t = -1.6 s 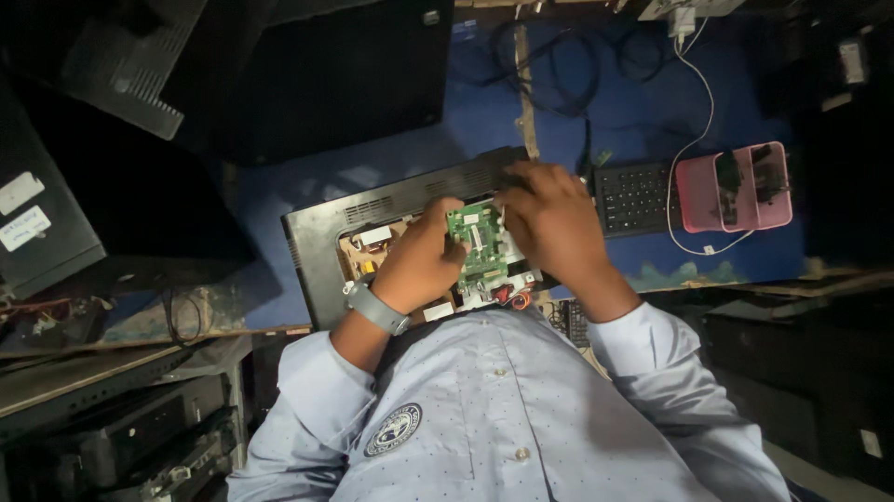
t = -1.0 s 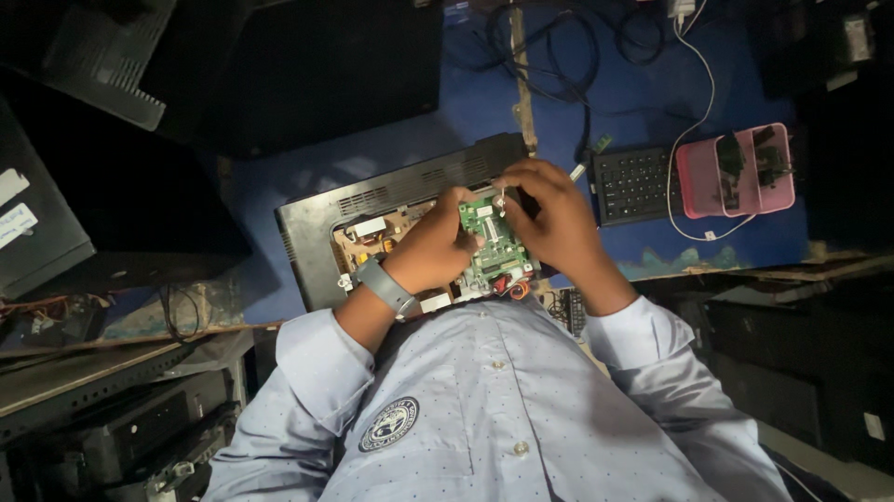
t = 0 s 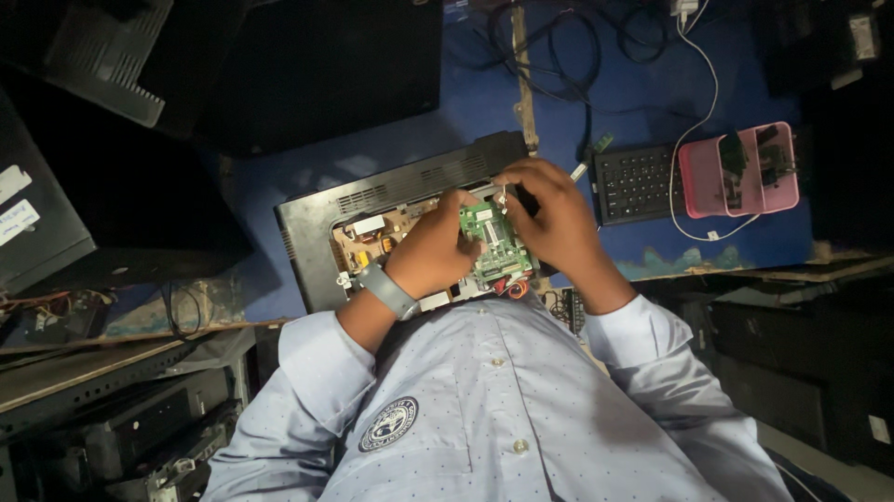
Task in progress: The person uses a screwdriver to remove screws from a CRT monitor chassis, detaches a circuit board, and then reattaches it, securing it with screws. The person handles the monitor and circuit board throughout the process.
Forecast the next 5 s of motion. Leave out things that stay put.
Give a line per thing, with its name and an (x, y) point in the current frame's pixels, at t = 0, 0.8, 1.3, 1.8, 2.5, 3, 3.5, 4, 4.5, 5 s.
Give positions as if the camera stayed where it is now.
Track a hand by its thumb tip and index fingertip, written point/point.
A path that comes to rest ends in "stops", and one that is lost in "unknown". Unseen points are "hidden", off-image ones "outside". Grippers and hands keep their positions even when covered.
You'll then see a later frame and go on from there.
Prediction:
right hand: (507, 200)/(503, 179) (508, 197)/(506, 177) (493, 299)/(497, 263) (493, 301)/(488, 296) (508, 323)/(492, 306) (506, 323)/(495, 305) (505, 321)/(496, 304) (503, 316)/(499, 298) (509, 295)/(507, 279) (530, 277)/(537, 260)

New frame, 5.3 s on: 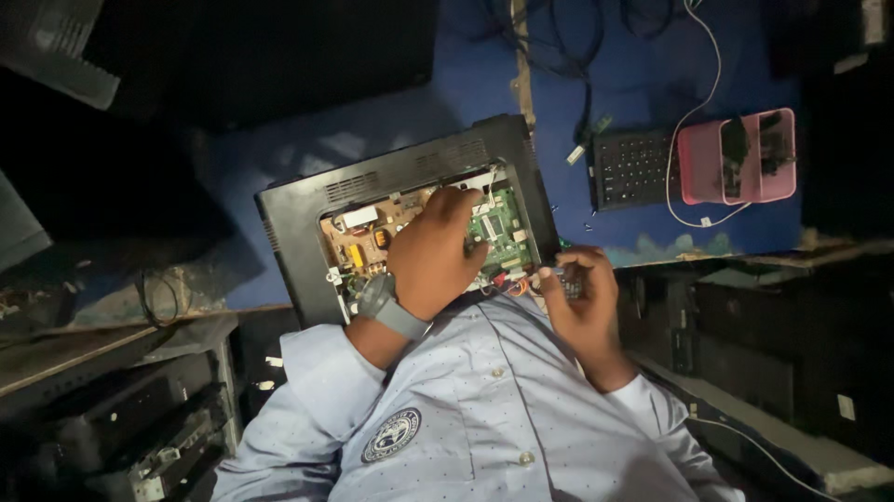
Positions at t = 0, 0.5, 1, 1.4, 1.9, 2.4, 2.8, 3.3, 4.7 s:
green-handled screwdriver: (579, 263) (579, 263) (579, 263) (579, 263) (579, 263) (579, 263) (579, 263) (571, 238) (604, 211)
left hand: (485, 246)/(477, 194) (483, 244)/(475, 186) (483, 242)/(476, 185) (483, 241)/(480, 190) (424, 246)/(410, 218) (414, 277)/(406, 263) (458, 274)/(454, 264) (521, 312)/(519, 296) (515, 307)/(514, 295)
right hand: (544, 272)/(560, 258) (515, 245)/(536, 231) (515, 236)/(532, 235) (517, 241)/(538, 239) (538, 258)/(550, 254) (597, 244)/(591, 243) (631, 241)/(631, 237) (568, 259)/(593, 242) (578, 216)/(581, 204)

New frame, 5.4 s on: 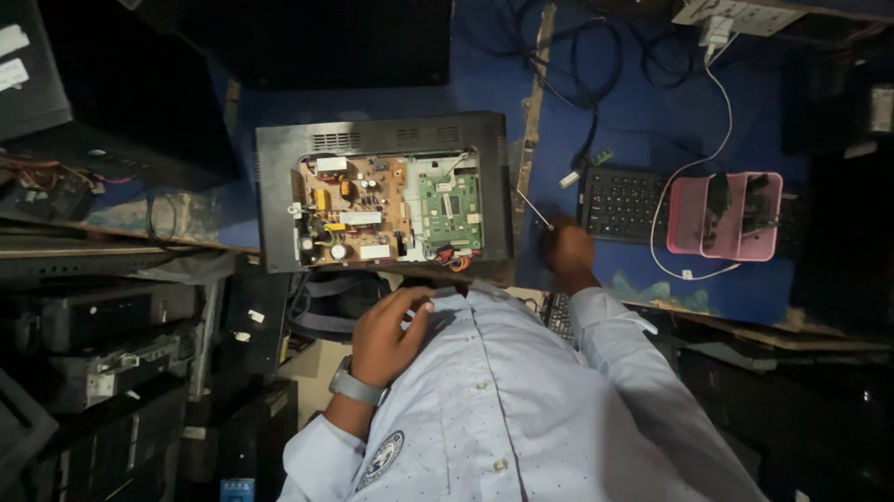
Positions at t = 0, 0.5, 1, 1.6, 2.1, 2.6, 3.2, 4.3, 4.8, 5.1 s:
green-handled screwdriver: (546, 222) (599, 262) (593, 317) (586, 300) (566, 293) (535, 316) (486, 340) (493, 338) (485, 333) (486, 325)
left hand: (430, 305)/(429, 292) (484, 316)/(493, 300) (525, 323)/(532, 314) (525, 345)/(517, 338) (522, 349)/(515, 334) (462, 311)/(464, 295) (436, 284)/(448, 278) (441, 293)/(453, 284) (431, 285)/(440, 271) (427, 288)/(436, 272)
right hand: (548, 233)/(550, 225) (551, 270)/(548, 265) (533, 321)/(535, 316) (554, 297)/(557, 295) (546, 293)/(545, 290) (532, 321)/(534, 282) (499, 351)/(492, 308) (512, 346)/(497, 325) (503, 357)/(502, 330) (505, 342)/(508, 328)

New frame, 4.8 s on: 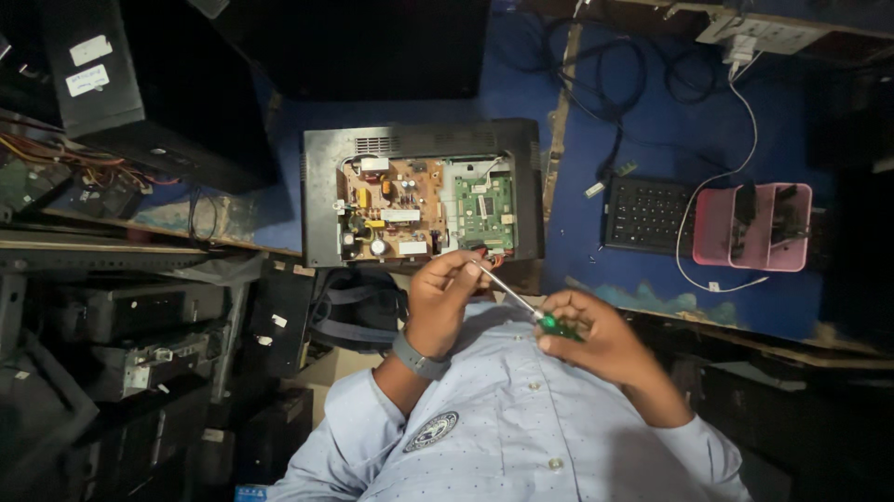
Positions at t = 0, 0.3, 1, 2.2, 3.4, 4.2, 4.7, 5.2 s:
green-handled screwdriver: (532, 310) (533, 304) (535, 298) (589, 260) (542, 253) (540, 252) (541, 252) (528, 250)
left hand: (474, 269)/(481, 257) (470, 271)/(478, 258) (477, 271)/(484, 256) (383, 221)/(378, 210) (389, 217)/(380, 194) (391, 216)/(382, 194) (392, 216)/(383, 195) (439, 239)/(439, 221)
right hand: (542, 343)/(540, 317) (543, 330)/(545, 317) (547, 326)/(547, 312) (625, 287)/(622, 261) (598, 276)/(555, 241) (592, 273)/(552, 244) (592, 274)/(555, 244) (545, 257)/(543, 228)

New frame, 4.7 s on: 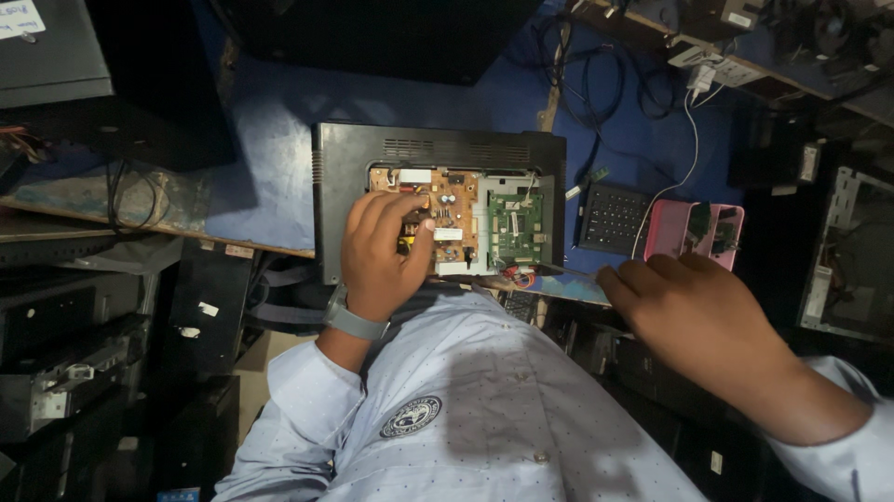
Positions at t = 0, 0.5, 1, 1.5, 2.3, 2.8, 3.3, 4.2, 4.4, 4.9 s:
green-handled screwdriver: (590, 275) (588, 277) (595, 260) (609, 269) (617, 262) (618, 270) (615, 259) (613, 264) (622, 268) (607, 257)
left hand: (427, 223)/(421, 200) (494, 259)/(494, 239) (575, 275)/(585, 265) (592, 281)/(611, 256) (590, 266)/(611, 246) (606, 284)/(626, 257) (593, 279)/(603, 248) (599, 272)/(608, 249) (599, 270)/(615, 243) (595, 276)/(602, 243)
right hand: (646, 303)/(606, 268) (608, 286)/(607, 256) (594, 266)/(619, 237) (608, 273)/(646, 264) (635, 297)/(660, 252) (594, 260)/(656, 273) (614, 275)/(650, 246) (597, 259)/(645, 263) (600, 273)/(655, 265) (609, 264)/(643, 243)

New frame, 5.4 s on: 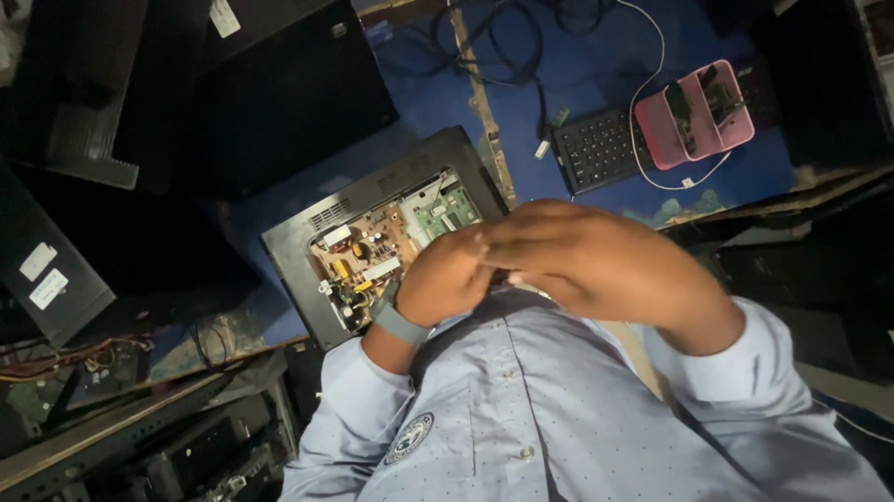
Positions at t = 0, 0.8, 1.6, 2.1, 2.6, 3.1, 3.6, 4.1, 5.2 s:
green-handled screwdriver: (499, 273) (514, 241) (507, 250) (507, 235) (510, 242) (519, 221) (506, 226) (494, 230) (502, 247)
left hand: (494, 257)/(508, 236) (504, 253)/(510, 231) (511, 260)/(522, 238) (509, 250)/(519, 237) (531, 249)/(522, 238) (512, 251)/(521, 238) (513, 250)/(512, 225) (513, 239)/(496, 224) (523, 256)/(517, 235)
right hand: (511, 284)/(481, 246) (506, 269)/(509, 218) (510, 290)/(503, 242) (492, 239)/(555, 243) (503, 210)/(550, 222) (498, 236)/(539, 217) (540, 260)/(491, 219) (538, 249)/(509, 197) (522, 265)/(491, 228)

